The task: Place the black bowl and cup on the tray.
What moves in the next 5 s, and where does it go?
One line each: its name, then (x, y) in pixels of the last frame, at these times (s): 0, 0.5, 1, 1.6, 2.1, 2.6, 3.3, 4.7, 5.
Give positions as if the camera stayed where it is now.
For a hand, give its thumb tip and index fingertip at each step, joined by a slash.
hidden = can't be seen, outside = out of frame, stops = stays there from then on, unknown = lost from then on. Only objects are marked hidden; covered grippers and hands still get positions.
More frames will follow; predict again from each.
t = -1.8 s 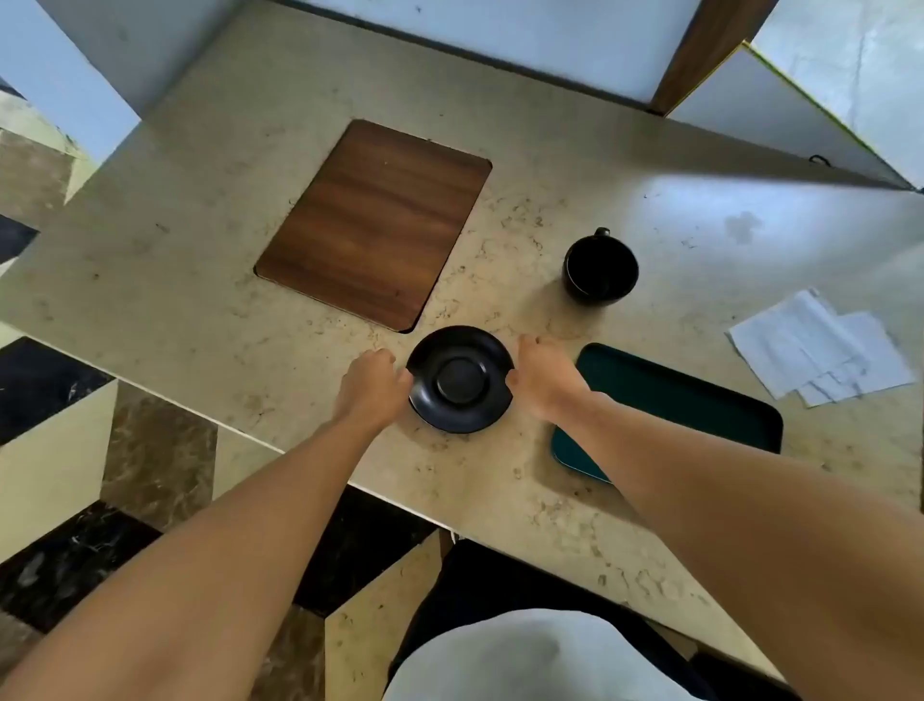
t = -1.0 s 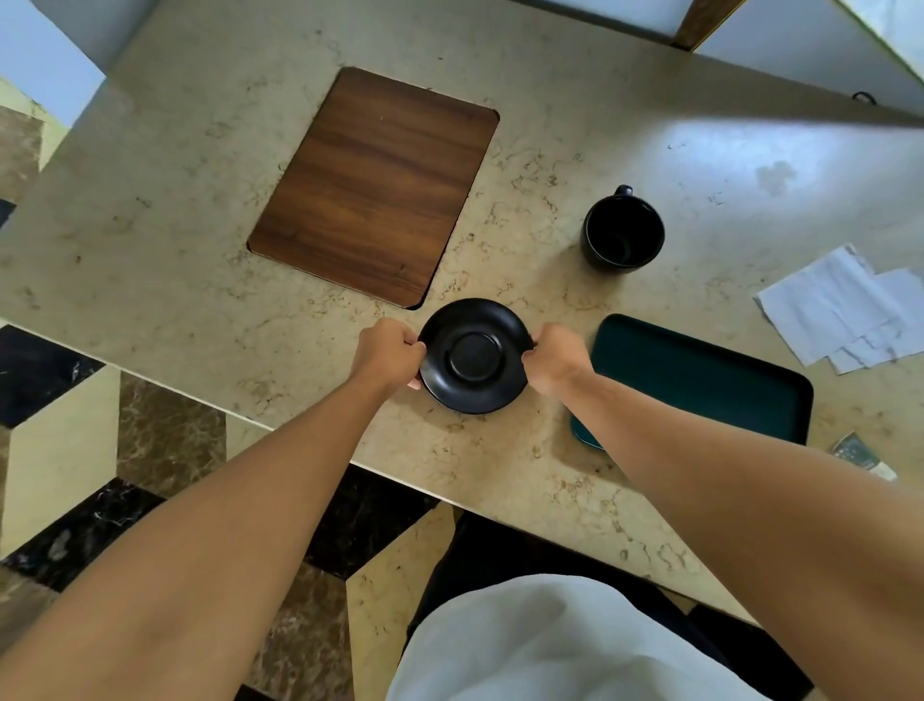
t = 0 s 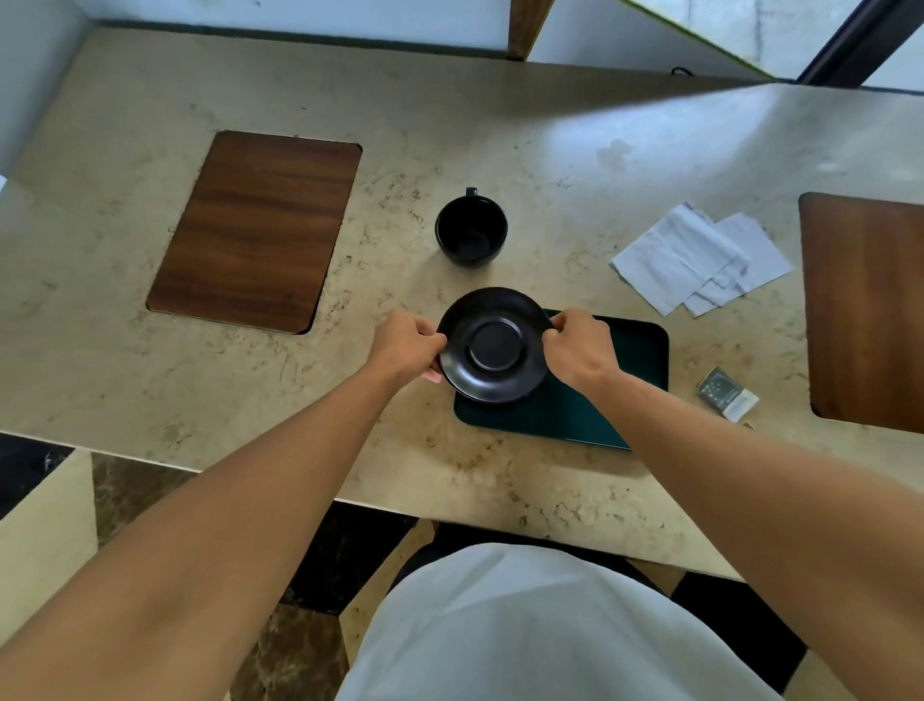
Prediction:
black saucer: (494, 344) (503, 357) (507, 359) (509, 359) (509, 383) stops
black cup: (471, 230) (471, 230) (471, 230) (471, 230) (471, 230) (471, 230) (471, 230) (510, 337) (511, 343)
left hand: (434, 342)/(434, 354) (447, 350)/(449, 361) (452, 347)/(453, 358) (456, 344)/(455, 357) (443, 292)/(435, 289) (439, 274)/(423, 210) (455, 273)/(450, 213) (484, 382)/(489, 305) (485, 388)/(489, 313)
right hand: (555, 333)/(548, 336) (567, 346)/(557, 345) (569, 344)/(561, 344) (567, 338)/(565, 358) (552, 274)/(552, 278) (508, 265)/(510, 207) (493, 271)/(496, 213) (529, 385)/(543, 314) (529, 391)/(544, 322)

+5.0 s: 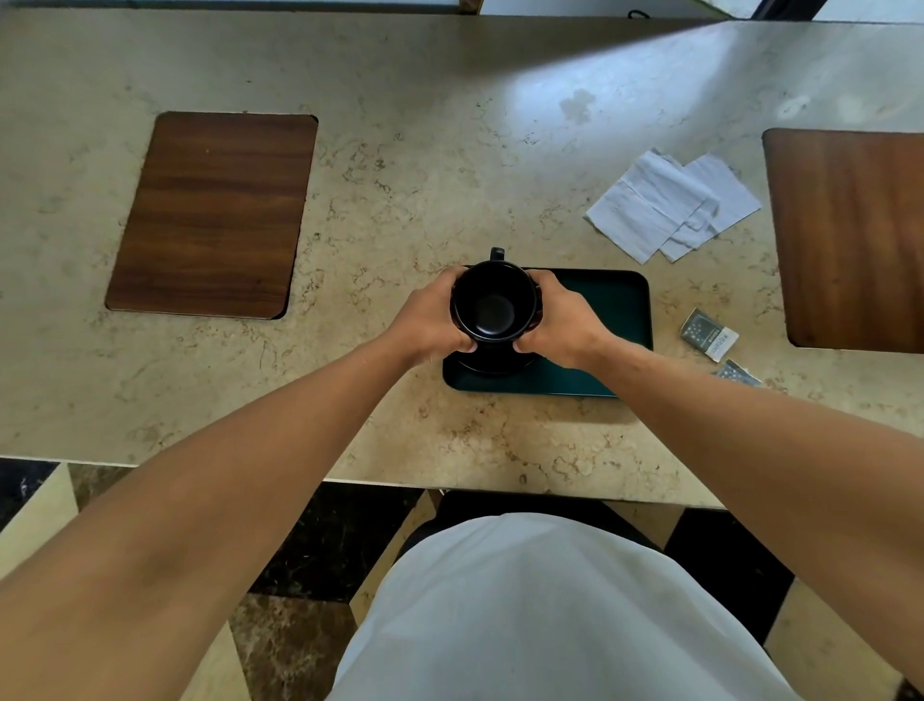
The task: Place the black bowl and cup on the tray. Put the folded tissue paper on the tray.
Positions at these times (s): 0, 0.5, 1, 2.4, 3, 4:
left hand: (472, 351)/(469, 275) (474, 355)/(470, 278) (461, 343)/(464, 266) (604, 211)/(603, 201) (617, 178)/(614, 168) (626, 180)/(639, 167)
right hand: (517, 348)/(524, 278) (519, 351)/(526, 281) (532, 343)/(532, 276) (681, 251)/(686, 238) (688, 221)/(688, 210) (691, 214)/(689, 215)

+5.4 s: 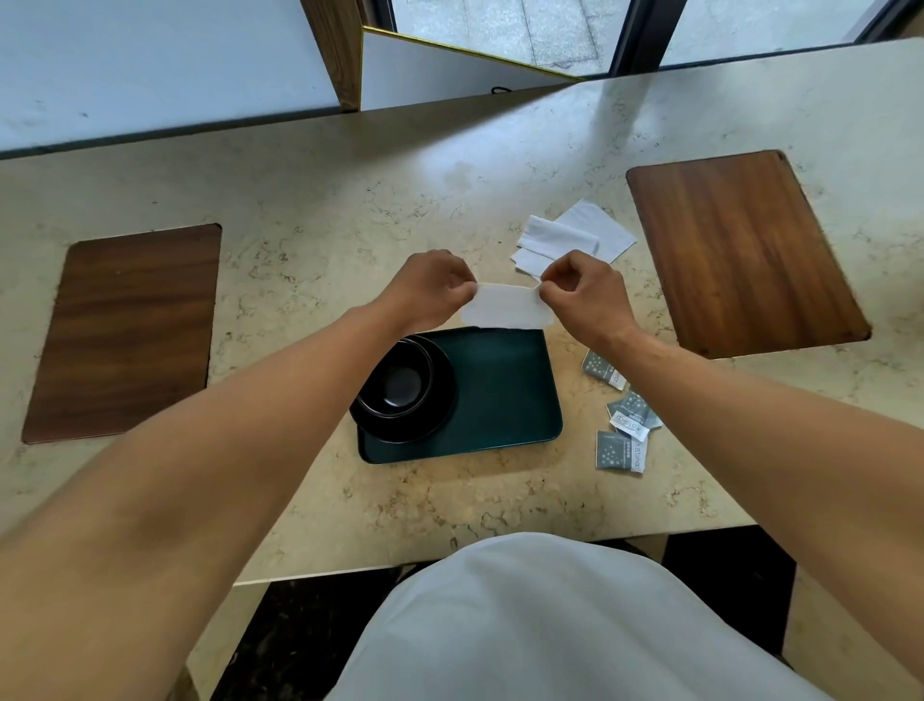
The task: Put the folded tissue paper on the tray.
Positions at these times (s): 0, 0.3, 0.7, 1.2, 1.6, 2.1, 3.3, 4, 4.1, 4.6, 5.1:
white tissue paper: (507, 306) (526, 336) (513, 348) (515, 342) (495, 355) (495, 357) (503, 360) stops
left hand: (470, 283)/(470, 288) (480, 318)/(482, 301) (490, 339)/(508, 317) (471, 332)/(478, 335) (465, 334)/(461, 336) (473, 329)/(458, 326) (486, 325)/(482, 304) (523, 229)/(514, 221) (529, 229)/(517, 232) (524, 233)/(520, 234) (510, 247)/(498, 240)
right hand: (545, 283)/(544, 277) (546, 298)/(539, 288) (534, 300)/(522, 286) (543, 306)/(537, 298) (526, 325)/(530, 323) (526, 325)/(530, 310) (533, 315)/(539, 305) (574, 241)/(581, 223) (572, 241)/(577, 227) (588, 236)/(594, 224) (576, 227)/(566, 241)

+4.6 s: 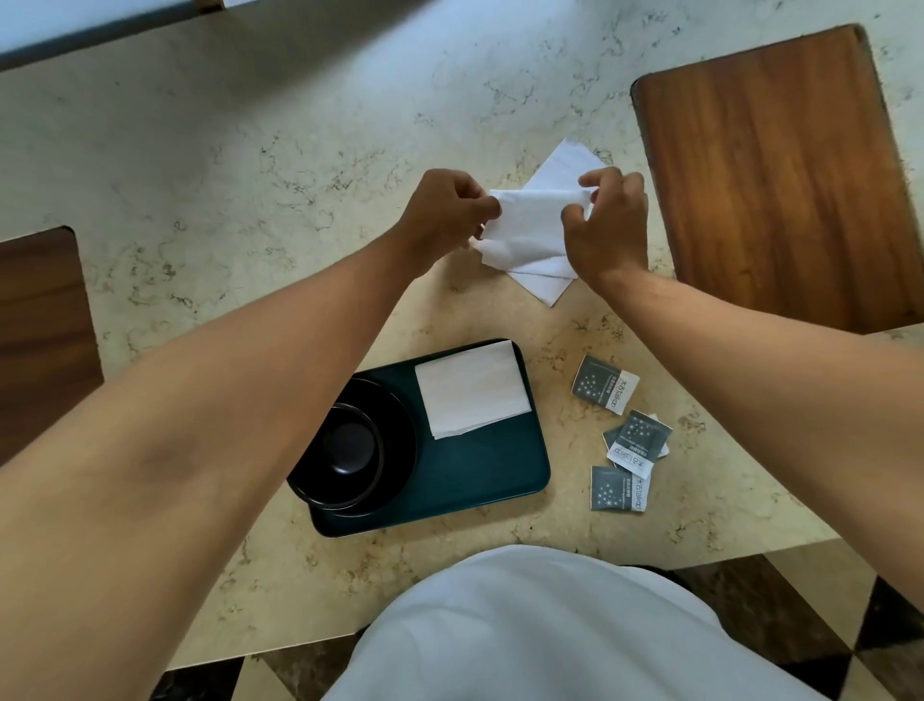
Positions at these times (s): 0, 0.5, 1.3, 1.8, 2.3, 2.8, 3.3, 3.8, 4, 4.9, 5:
white tissue paper: (528, 227) (507, 262) (447, 358) (422, 386) (422, 390) (430, 378) (415, 372) (423, 374) (430, 379) (473, 405) (475, 409)
left hand: (487, 215)/(481, 219) (465, 268)/(446, 264) (399, 353)/(383, 311) (377, 379)/(358, 325) (371, 371)/(370, 366) (381, 369)/(388, 344) (361, 363)/(374, 344) (342, 367)/(380, 341) (370, 354)/(375, 334) (427, 377)/(432, 381) (426, 376)/(431, 380)
right hand: (577, 206)/(585, 183) (559, 209)/(547, 226) (491, 322)/(488, 260) (471, 323)/(469, 338) (445, 344)/(438, 335) (468, 332)/(457, 324) (473, 339)/(429, 338) (482, 318)/(446, 338) (473, 328)/(448, 317) (498, 357)/(491, 356) (499, 359)/(492, 358)

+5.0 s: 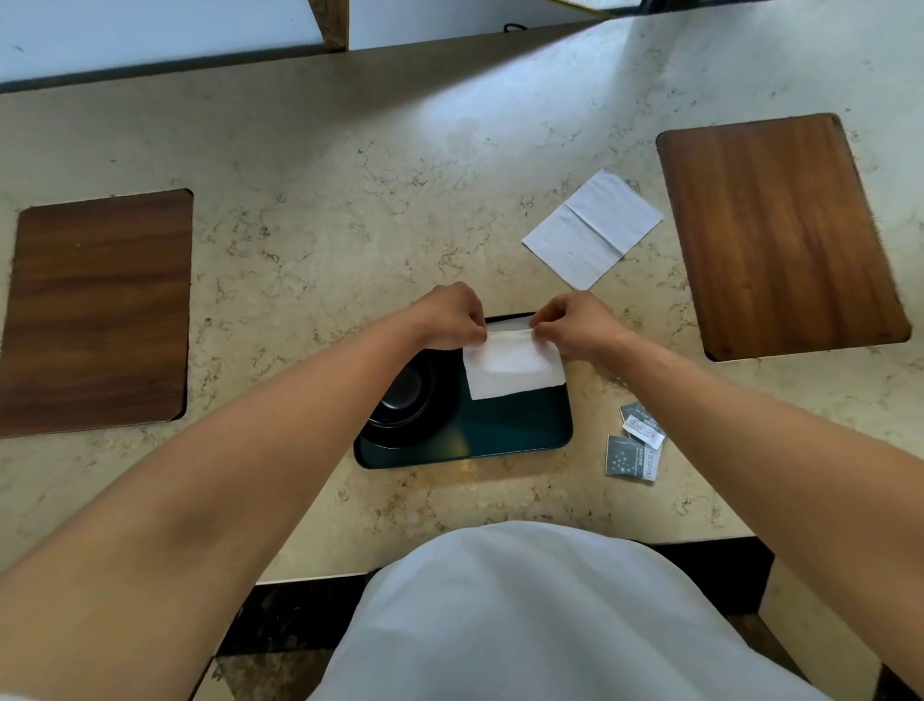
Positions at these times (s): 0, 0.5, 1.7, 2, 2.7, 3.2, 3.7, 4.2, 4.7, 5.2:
white tissue paper: (592, 230) (592, 230) (592, 230) (592, 230) (592, 230) (605, 214) (596, 229) (552, 260) (512, 308) (511, 340)
left hand: (475, 333)/(477, 339) (474, 327)/(473, 335) (473, 329)/(463, 320) (486, 309)/(480, 301) (562, 207)/(573, 201) (574, 215)/(577, 210) (560, 222)/(566, 220) (500, 233)/(510, 234) (473, 286)/(470, 284) (468, 316)/(472, 314)
right hand: (538, 326)/(532, 325) (533, 317)/(528, 314) (531, 323)/(540, 304) (546, 295)/(554, 286) (621, 243)/(625, 237) (618, 243)/(622, 245) (611, 243)/(614, 240) (593, 251)/(588, 235) (543, 285)/(542, 284) (535, 316)/(535, 309)

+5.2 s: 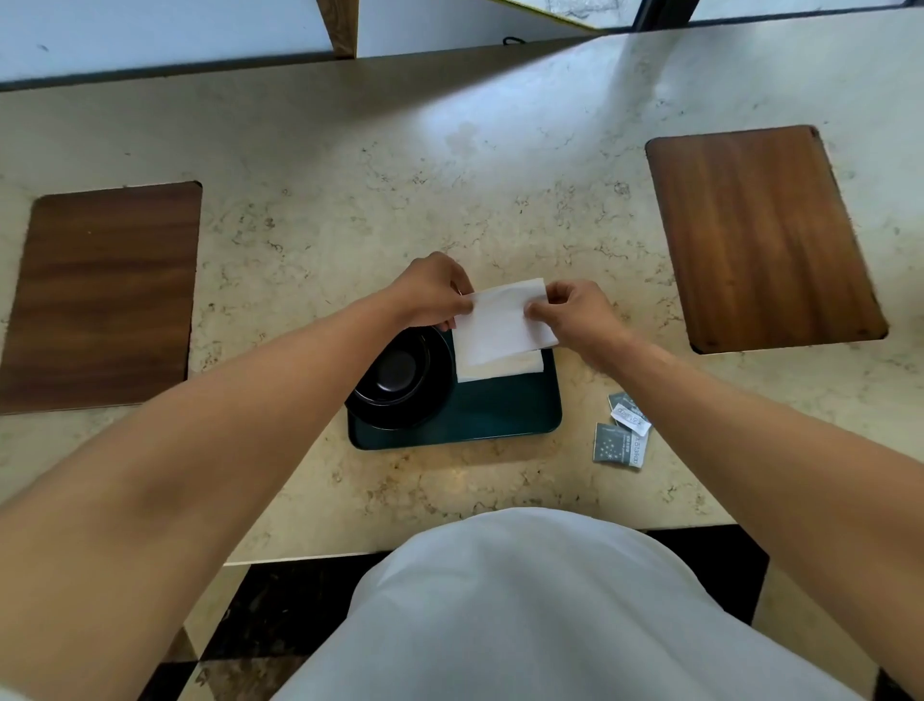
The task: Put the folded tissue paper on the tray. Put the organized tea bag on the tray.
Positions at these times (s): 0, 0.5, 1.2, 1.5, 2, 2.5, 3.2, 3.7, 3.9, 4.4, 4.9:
white tissue paper: (502, 321) (498, 340) (499, 342) (499, 342) (497, 341) (502, 349) stops
gray and white tea bag: (616, 354) (616, 354) (616, 354) (616, 354) (616, 354) (616, 354) (616, 354) (616, 354) (616, 354) (609, 357) (615, 388)
left hand: (462, 302)/(466, 301) (457, 313)/(459, 317) (464, 315)/(459, 316) (465, 315)/(456, 313) (459, 314)/(451, 308) (471, 301)/(460, 284) (548, 346)/(546, 295) (599, 384)/(598, 341) (590, 369)/(583, 332) (585, 358)/(580, 323) (605, 390)/(605, 385)
right hand: (527, 304)/(527, 298) (522, 324)/(524, 319) (536, 319)/(543, 338) (537, 325)/(546, 337) (530, 312)/(548, 328) (528, 295)/(542, 289) (588, 363)/(622, 318) (651, 400)/(665, 371) (633, 370)/(651, 350) (621, 358)/(629, 351) (632, 376)/(627, 366)

